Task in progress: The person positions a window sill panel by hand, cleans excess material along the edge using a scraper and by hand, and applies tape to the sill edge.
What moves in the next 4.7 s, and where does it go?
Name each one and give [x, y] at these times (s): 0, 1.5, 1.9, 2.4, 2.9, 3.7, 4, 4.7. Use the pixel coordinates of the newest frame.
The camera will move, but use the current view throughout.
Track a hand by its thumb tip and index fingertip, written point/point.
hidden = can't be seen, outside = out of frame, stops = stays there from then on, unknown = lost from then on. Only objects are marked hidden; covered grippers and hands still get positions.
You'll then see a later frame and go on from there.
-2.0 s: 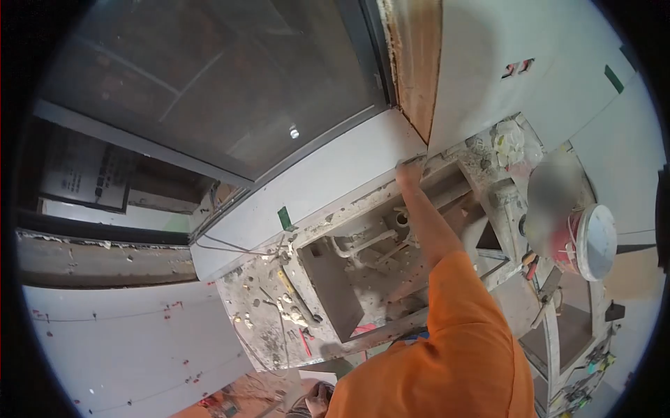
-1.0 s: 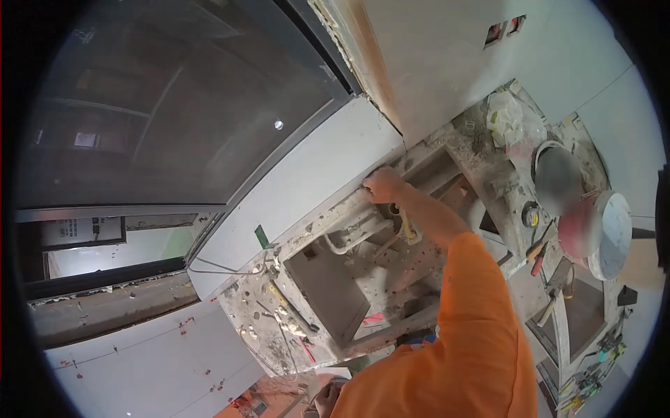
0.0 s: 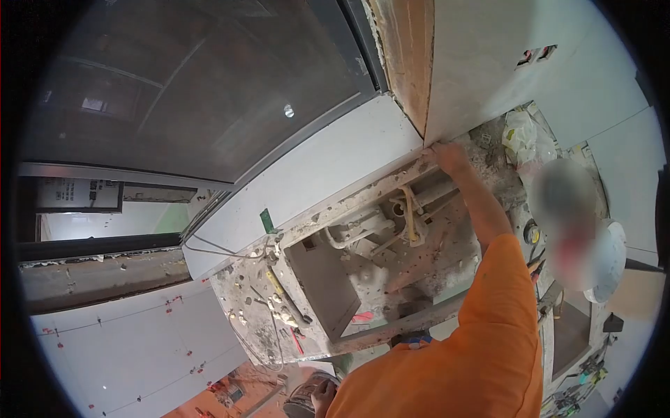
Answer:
narrow metal scraper with wooden handle: hidden [327, 376] [323, 378] [319, 389] hidden hidden [371, 340] [389, 289]
left hand: [331, 382]/[332, 382] [332, 373]/[331, 370] [329, 375]/[330, 372] [328, 389]/[326, 385] [299, 375]/[295, 370] [270, 340]/[260, 335] [262, 331]/[251, 323] [321, 223]/[311, 199]
right hand: [426, 153]/[437, 152] [425, 154]/[436, 153] [431, 144]/[441, 145] [401, 250]/[406, 242] [394, 325]/[398, 319] [379, 354]/[387, 353] [366, 341]/[376, 339] [389, 298]/[393, 296]

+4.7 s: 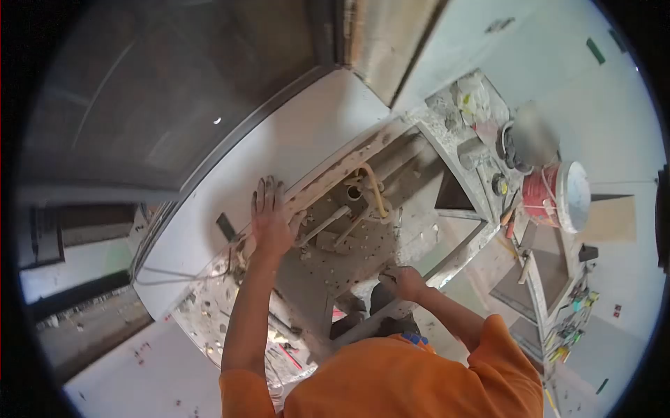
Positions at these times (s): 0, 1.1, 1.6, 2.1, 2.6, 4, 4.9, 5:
narrow metal scraper with wooden handle: [381, 271] [516, 247] [360, 307] [121, 324] [125, 325] [130, 314] [119, 316] [115, 317]
left hand: [297, 213]/[281, 186] [322, 193]/[319, 187] [259, 308]/[252, 303] [171, 291]/[177, 302] [170, 290]/[175, 308] [171, 288]/[175, 308] [183, 284]/[186, 282] [180, 284]/[184, 284]
right hand: [384, 279]/[386, 277] [512, 269]/[516, 267] [447, 291]/[439, 285] [123, 326]/[118, 316] [121, 321]/[116, 319] [131, 312]/[126, 307] [118, 314]/[115, 307] [123, 317]/[122, 310]

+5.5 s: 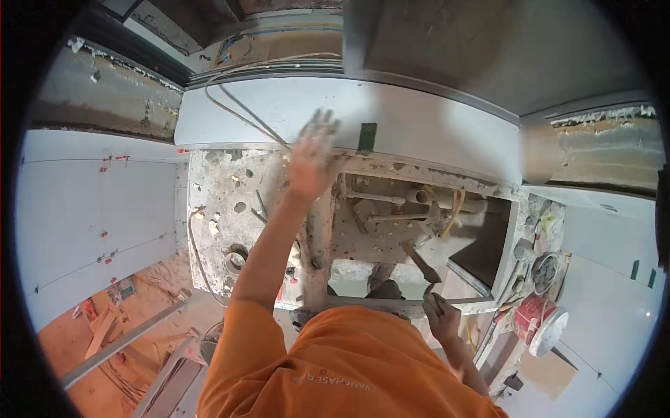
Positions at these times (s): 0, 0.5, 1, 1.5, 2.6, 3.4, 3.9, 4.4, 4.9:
narrow metal scraper with wooden handle: [427, 272] [466, 272] [483, 280] [481, 271] [153, 105] [167, 106] [169, 93] [425, 270] [517, 277]
left hand: [337, 149]/[332, 122] [388, 161]/[395, 146] [461, 172]/[474, 154] [446, 172]/[445, 164] [219, 127]/[201, 148] [220, 126]/[202, 148] [220, 127]/[200, 142] [308, 155]/[289, 133] [443, 166]/[453, 147]
right hand: [424, 305]/[430, 294] [448, 294]/[450, 288] [456, 296]/[458, 290] [462, 286]/[459, 283] [147, 107]/[148, 95] [166, 109]/[169, 100] [170, 106]/[174, 94] [419, 301]/[428, 292] [500, 290]/[504, 290]

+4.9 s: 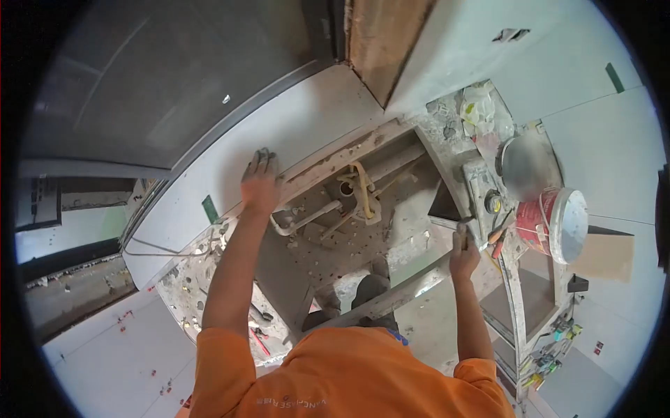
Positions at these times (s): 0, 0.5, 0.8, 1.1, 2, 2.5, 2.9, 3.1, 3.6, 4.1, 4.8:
narrow metal scraper with wooden handle: [462, 209] [482, 168] [483, 171] [467, 186] stops
left hand: [279, 177]/[272, 155] [281, 178]/[274, 154] [280, 179]/[275, 165] [308, 233]/[307, 217] [141, 281]/[147, 288] [153, 285]/[149, 291] [159, 283]/[152, 286] [159, 283]/[153, 286] [150, 282]/[147, 289] [147, 279]/[144, 288] [149, 284]/[155, 283]
right hand: [456, 234]/[464, 229] [472, 197]/[484, 195] [474, 205]/[489, 201] [447, 232]/[457, 220] [265, 316]/[272, 307] [184, 289]/[191, 289] [174, 283]/[180, 280] [169, 277]/[177, 276] [177, 297]/[182, 296] [224, 308]/[231, 307] [284, 310]/[295, 311]

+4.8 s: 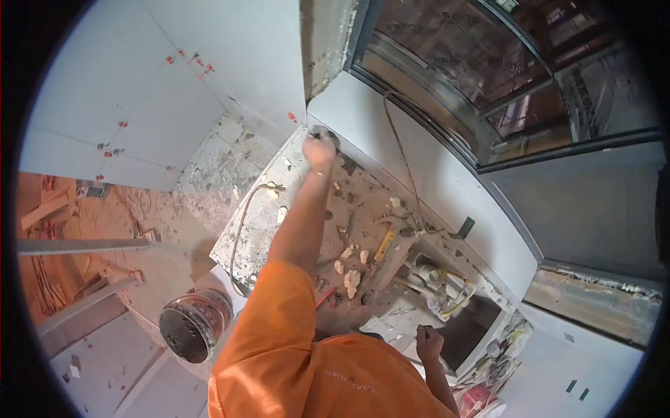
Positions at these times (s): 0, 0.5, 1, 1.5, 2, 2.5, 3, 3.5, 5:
left hand: [324, 128]/[323, 135] [361, 152]/[352, 156] [432, 250]/[429, 243] [439, 233]/[434, 229] [448, 239]/[447, 240] [445, 249]/[445, 248] [449, 250]/[452, 248] [446, 241]/[443, 243] [452, 251]/[449, 257]
right hand: [420, 328]/[421, 334] [423, 334]/[422, 338] [419, 351]/[417, 353] [418, 353]/[415, 355] [461, 294]/[460, 291] [463, 256]/[463, 254] [466, 258]/[463, 260] [467, 257]/[462, 262] [467, 241]/[470, 226]

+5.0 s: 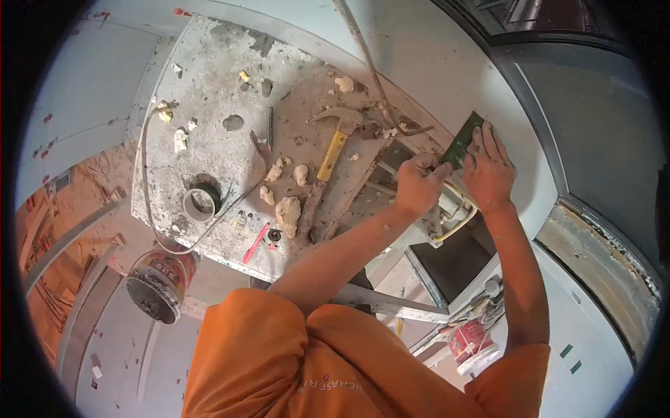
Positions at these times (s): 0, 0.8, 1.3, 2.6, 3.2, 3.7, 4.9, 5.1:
strip of green tape: [462, 142] [465, 133] stops
left hand: [447, 167]/[442, 177] [444, 145]/[438, 150] [435, 179]/[432, 168] [472, 167]/[508, 146] [286, 324]/[270, 309] [301, 332]/[286, 315] [228, 306]/[222, 300] [256, 325]/[245, 310]
right hand: [473, 153]/[478, 129] [463, 155]/[480, 135] [455, 146]/[479, 133] [481, 259]/[488, 247] [418, 307]/[418, 300] [424, 304]/[425, 299] [369, 336]/[371, 332] [383, 333]/[384, 326]

